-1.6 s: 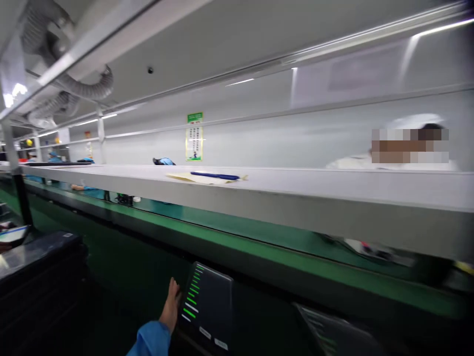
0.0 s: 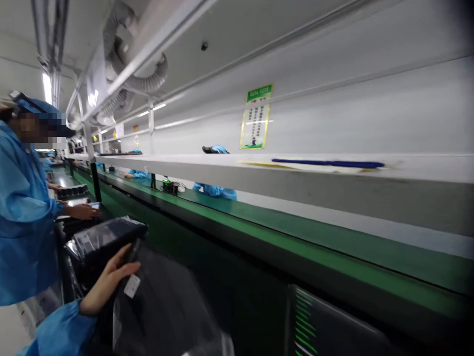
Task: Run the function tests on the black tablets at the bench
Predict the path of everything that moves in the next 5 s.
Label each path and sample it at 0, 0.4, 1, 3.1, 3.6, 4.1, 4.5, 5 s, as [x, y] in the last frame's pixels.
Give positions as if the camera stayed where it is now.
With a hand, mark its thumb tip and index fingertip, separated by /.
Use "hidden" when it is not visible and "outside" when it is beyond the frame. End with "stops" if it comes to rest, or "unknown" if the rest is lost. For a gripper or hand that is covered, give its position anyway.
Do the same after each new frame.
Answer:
black tablet with white sticker and welcome screen: [167, 311] outside outside outside outside outside outside outside
left hand: [137, 259]/[136, 243] outside/[214, 340] outside outside/[234, 354] outside/[232, 351] outside/[231, 353] outside outside

